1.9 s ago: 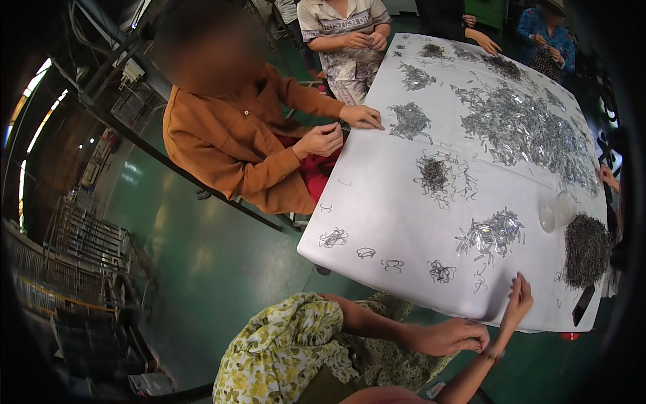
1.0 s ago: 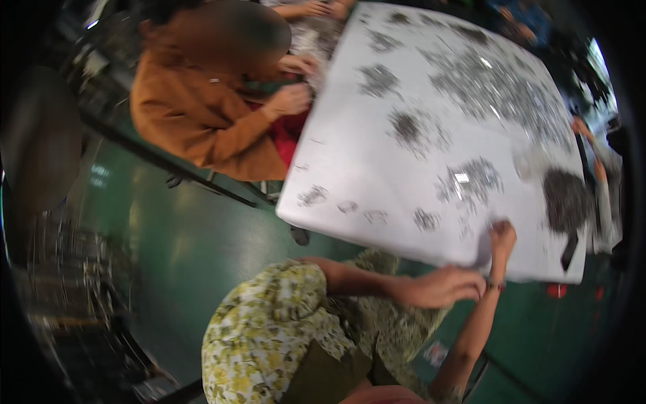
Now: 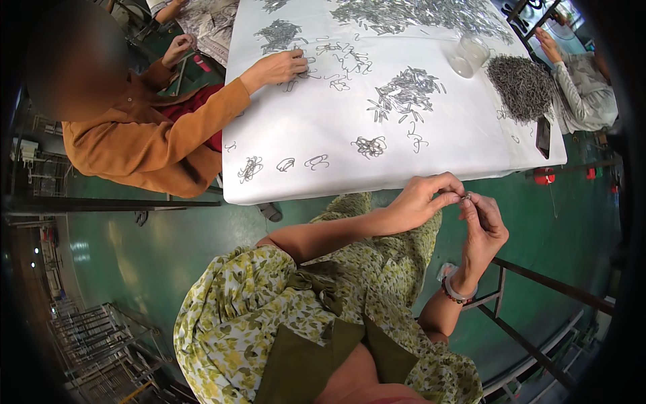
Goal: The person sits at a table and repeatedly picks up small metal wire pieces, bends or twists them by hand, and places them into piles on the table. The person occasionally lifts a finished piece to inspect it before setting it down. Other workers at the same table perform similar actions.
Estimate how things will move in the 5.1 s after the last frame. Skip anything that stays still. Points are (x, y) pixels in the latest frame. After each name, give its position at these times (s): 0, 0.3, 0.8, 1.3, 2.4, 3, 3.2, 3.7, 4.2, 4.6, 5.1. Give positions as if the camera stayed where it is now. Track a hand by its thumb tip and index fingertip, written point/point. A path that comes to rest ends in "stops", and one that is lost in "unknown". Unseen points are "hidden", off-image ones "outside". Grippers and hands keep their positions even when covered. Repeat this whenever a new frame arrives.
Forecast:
chain of wire hooks and metal clips: (463, 199) (462, 199) (458, 191) (457, 196) (434, 188) (438, 196) (445, 198) (447, 199) (440, 206) (443, 198) (456, 198)
left hand: (455, 199)/(458, 193) (454, 199)/(455, 195) (451, 190)/(453, 187) (454, 195)/(456, 192) (342, 84)/(342, 82) (392, 115)/(392, 115) (439, 194)/(440, 190) (440, 195)/(440, 190) (435, 203)/(438, 200) (439, 195)/(439, 190) (448, 196)/(450, 191)
right hand: (464, 202)/(469, 195) (463, 203)/(467, 196) (458, 195)/(461, 188) (466, 196)/(469, 191) (452, 199)/(460, 192) (451, 202)/(456, 191) (444, 204)/(451, 194) (445, 205)/(455, 193) (425, 122)/(425, 121) (455, 162)/(457, 155) (460, 202)/(467, 197)

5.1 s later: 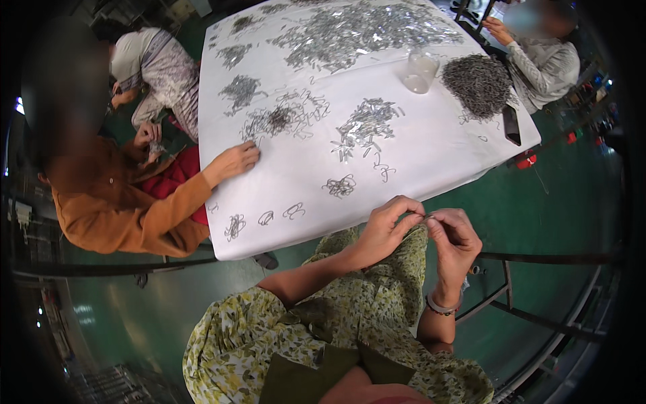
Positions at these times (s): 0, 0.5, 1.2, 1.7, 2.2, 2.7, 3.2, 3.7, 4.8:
chain of wire hooks and metal clips: (426, 218) (413, 230) (406, 223) (404, 225) (407, 223) (412, 217) (409, 217) (403, 213) (418, 199)
left hand: (418, 218)/(419, 213) (321, 144)/(321, 138) (344, 171)/(344, 168) (302, 134)/(305, 133) (322, 147)/(323, 144) (408, 217)/(410, 212) (406, 219)/(407, 213) (408, 213)/(408, 209) (410, 200)/(412, 194)
right hand: (430, 222)/(435, 215) (432, 227)/(435, 223) (419, 221)/(423, 213) (417, 230)/(422, 221) (422, 229)/(425, 218) (417, 220)/(418, 212) (413, 222)/(415, 212) (393, 167)/(387, 158) (424, 203)/(424, 197)

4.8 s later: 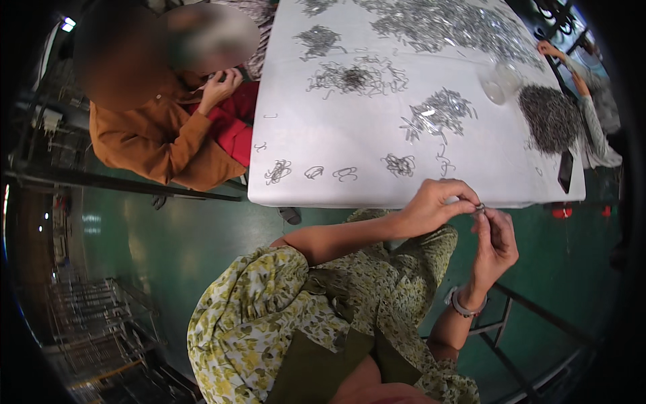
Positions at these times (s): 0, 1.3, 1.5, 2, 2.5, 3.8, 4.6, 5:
chain of wire hooks and metal clips: (477, 209) (452, 220) (457, 219) (456, 226) (460, 233) (488, 230) (465, 207) (485, 209)
left hand: (469, 207)/(473, 202) (391, 104)/(389, 94) (365, 99)/(365, 94) (365, 86)/(364, 86) (414, 120)/(414, 121) (480, 223)/(483, 217) (474, 201)/(478, 194) (477, 211)/(480, 204)
right hand: (481, 216)/(485, 210) (482, 220)/(483, 216) (484, 219)/(487, 216) (488, 226)/(489, 222) (482, 234)/(484, 231) (492, 233)/(498, 223) (473, 148)/(473, 141) (489, 216)/(496, 210)

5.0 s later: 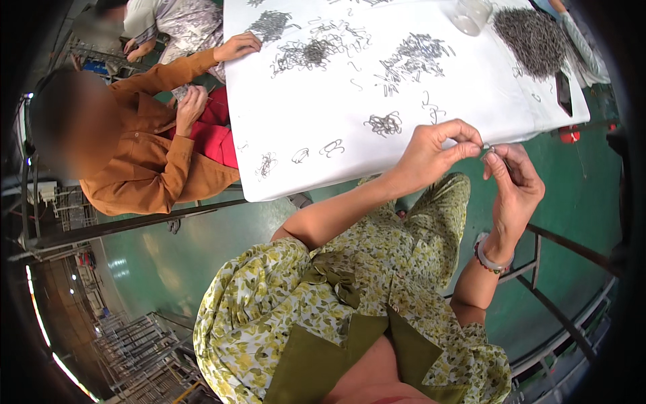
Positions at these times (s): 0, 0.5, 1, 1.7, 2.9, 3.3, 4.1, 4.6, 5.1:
chain of wire hooks and metal clips: (482, 149) (465, 188) (453, 175) (459, 153) (446, 199) (449, 176) (473, 191) (447, 179) (475, 159)
left hand: (475, 154)/(476, 146) (461, 163)/(466, 151) (357, 89)/(356, 86) (480, 153)/(479, 145) (463, 184)/(468, 176) (462, 172)/(467, 165) (413, 113)/(420, 99) (350, 72)/(351, 70) (487, 182)/(489, 179)
right hand: (488, 156)/(495, 149) (491, 170)/(496, 165) (496, 173)/(502, 159) (486, 162)/(491, 149) (439, 97)/(441, 86) (493, 175)/(500, 159) (503, 185)/(509, 176) (494, 181)/(497, 174) (500, 184)/(503, 174)

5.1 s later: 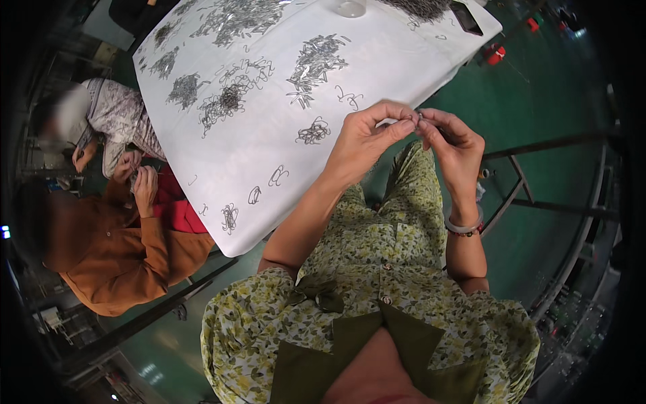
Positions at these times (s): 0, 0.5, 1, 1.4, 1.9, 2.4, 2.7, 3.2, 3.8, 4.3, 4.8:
chain of wire hooks and metal clips: (414, 123) (337, 104) (389, 49) (509, 110) (542, 330) (520, 391) (529, 383) (512, 349) hidden hidden hidden
dark wire S-hook: hidden hidden hidden hidden hidden hidden hidden hidden hidden (259, 88) (274, 105)
left hand: (408, 125)/(410, 122) (404, 108)/(404, 101) (556, 22)/(554, 16) unknown

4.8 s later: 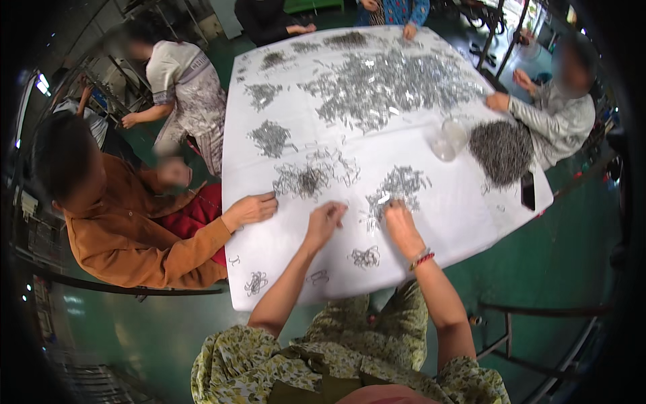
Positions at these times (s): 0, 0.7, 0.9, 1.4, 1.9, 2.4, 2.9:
dark wire S-hook: (344, 208) (404, 238) (406, 243) (390, 246) (397, 236) (399, 239) (417, 249)
small flat silver clip: hidden hidden hidden (421, 205) (417, 210) (427, 213) (422, 247)
left hand: (343, 207)/(344, 208) (401, 244)/(402, 241) (403, 247)/(403, 245) (382, 246)/(383, 246) (394, 239)/(393, 236) (393, 242)/(393, 239) (412, 253)/(413, 248)
right hand: (394, 218)/(389, 214) (407, 247)/(406, 237) (408, 253)/(410, 244) (425, 209)/(424, 204) (425, 215)/(423, 211) (422, 224)/(422, 220) (421, 252)/(424, 245)

